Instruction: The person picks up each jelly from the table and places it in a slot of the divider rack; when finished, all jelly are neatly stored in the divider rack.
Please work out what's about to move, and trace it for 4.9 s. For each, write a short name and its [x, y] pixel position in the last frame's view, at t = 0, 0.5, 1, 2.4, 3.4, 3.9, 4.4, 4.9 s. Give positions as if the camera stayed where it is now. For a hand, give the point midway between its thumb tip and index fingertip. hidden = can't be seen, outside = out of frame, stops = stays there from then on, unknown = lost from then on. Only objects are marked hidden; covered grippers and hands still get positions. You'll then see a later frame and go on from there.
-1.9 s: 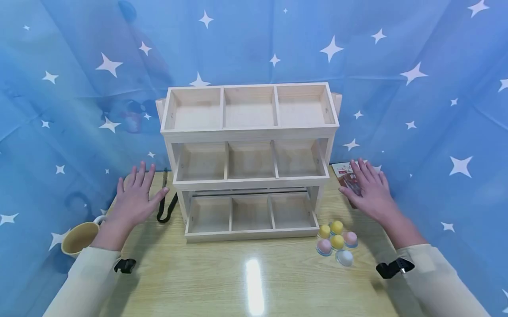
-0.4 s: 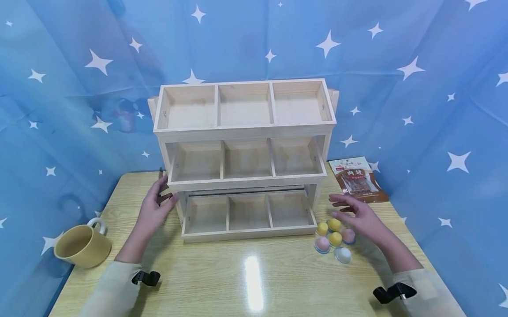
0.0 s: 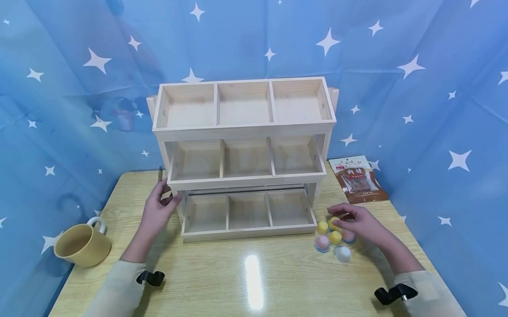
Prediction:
yellow jelly cup: [333, 224] [334, 223] [333, 210] [235, 218] [201, 216] [197, 220] stops
right hand: [338, 217] [338, 220] [339, 207] [239, 216] [204, 215] [198, 219] [197, 219] [211, 219]

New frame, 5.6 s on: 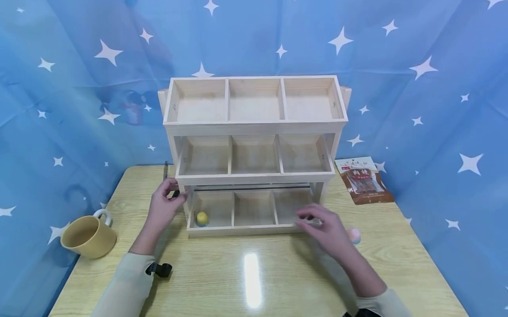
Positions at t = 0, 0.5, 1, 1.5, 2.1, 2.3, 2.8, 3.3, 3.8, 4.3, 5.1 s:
pink jelly cup: [355, 235] [355, 235] [353, 234] [353, 234] [354, 216] [344, 212] [306, 208] [264, 207] [233, 207] [218, 210] [213, 215]
right hand: [302, 220] [358, 221] [357, 228] [357, 230] [359, 214] [347, 210] [311, 208] [268, 209] [236, 208] [220, 211] [216, 216]

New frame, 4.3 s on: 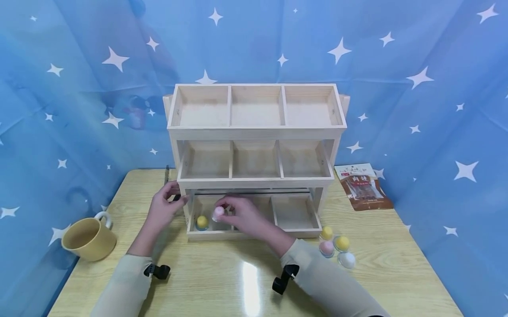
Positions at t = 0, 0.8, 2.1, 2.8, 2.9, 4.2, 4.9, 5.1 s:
yellow jelly cup: [342, 243] [342, 243] [342, 243] [342, 243] [342, 243] [342, 241] [343, 234] [343, 226]
right hand: [221, 214] [217, 219] [263, 225] [336, 226] [341, 228] [343, 239] [344, 233] [343, 227]

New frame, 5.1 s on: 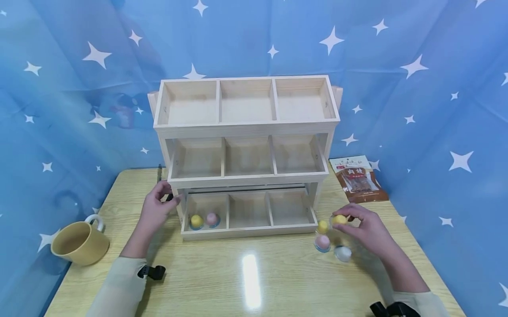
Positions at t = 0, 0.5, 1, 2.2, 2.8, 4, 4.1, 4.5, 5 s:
yellow jelly cup: [339, 221] [311, 211] [268, 211] [240, 215] stops
right hand: [339, 221] [312, 210] [269, 213] [240, 219] [240, 220] [326, 227] [332, 229] [343, 244] [345, 253]

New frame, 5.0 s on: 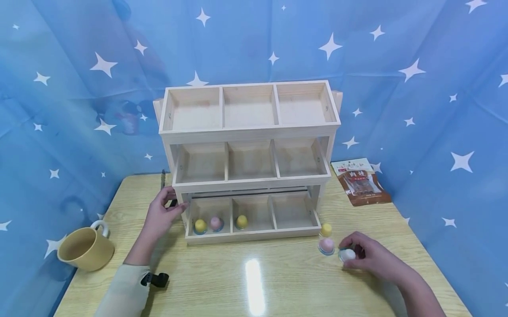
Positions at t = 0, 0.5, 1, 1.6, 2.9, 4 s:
white jelly cup: [347, 255] [347, 247] [342, 223] [290, 217] [256, 219] [257, 219]
right hand: [348, 256] [350, 249] [343, 225] [293, 219] [260, 219] [266, 216]

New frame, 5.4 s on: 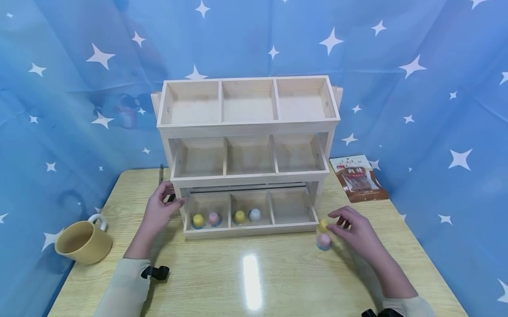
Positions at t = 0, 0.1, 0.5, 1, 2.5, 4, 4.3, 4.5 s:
yellow jelly cup: [323, 225] [323, 225] [324, 225] [328, 222] [291, 208] [279, 212] stops
right hand: [335, 223] [334, 223] [330, 224] [334, 224] [298, 209] [285, 213] [287, 211] [292, 211]

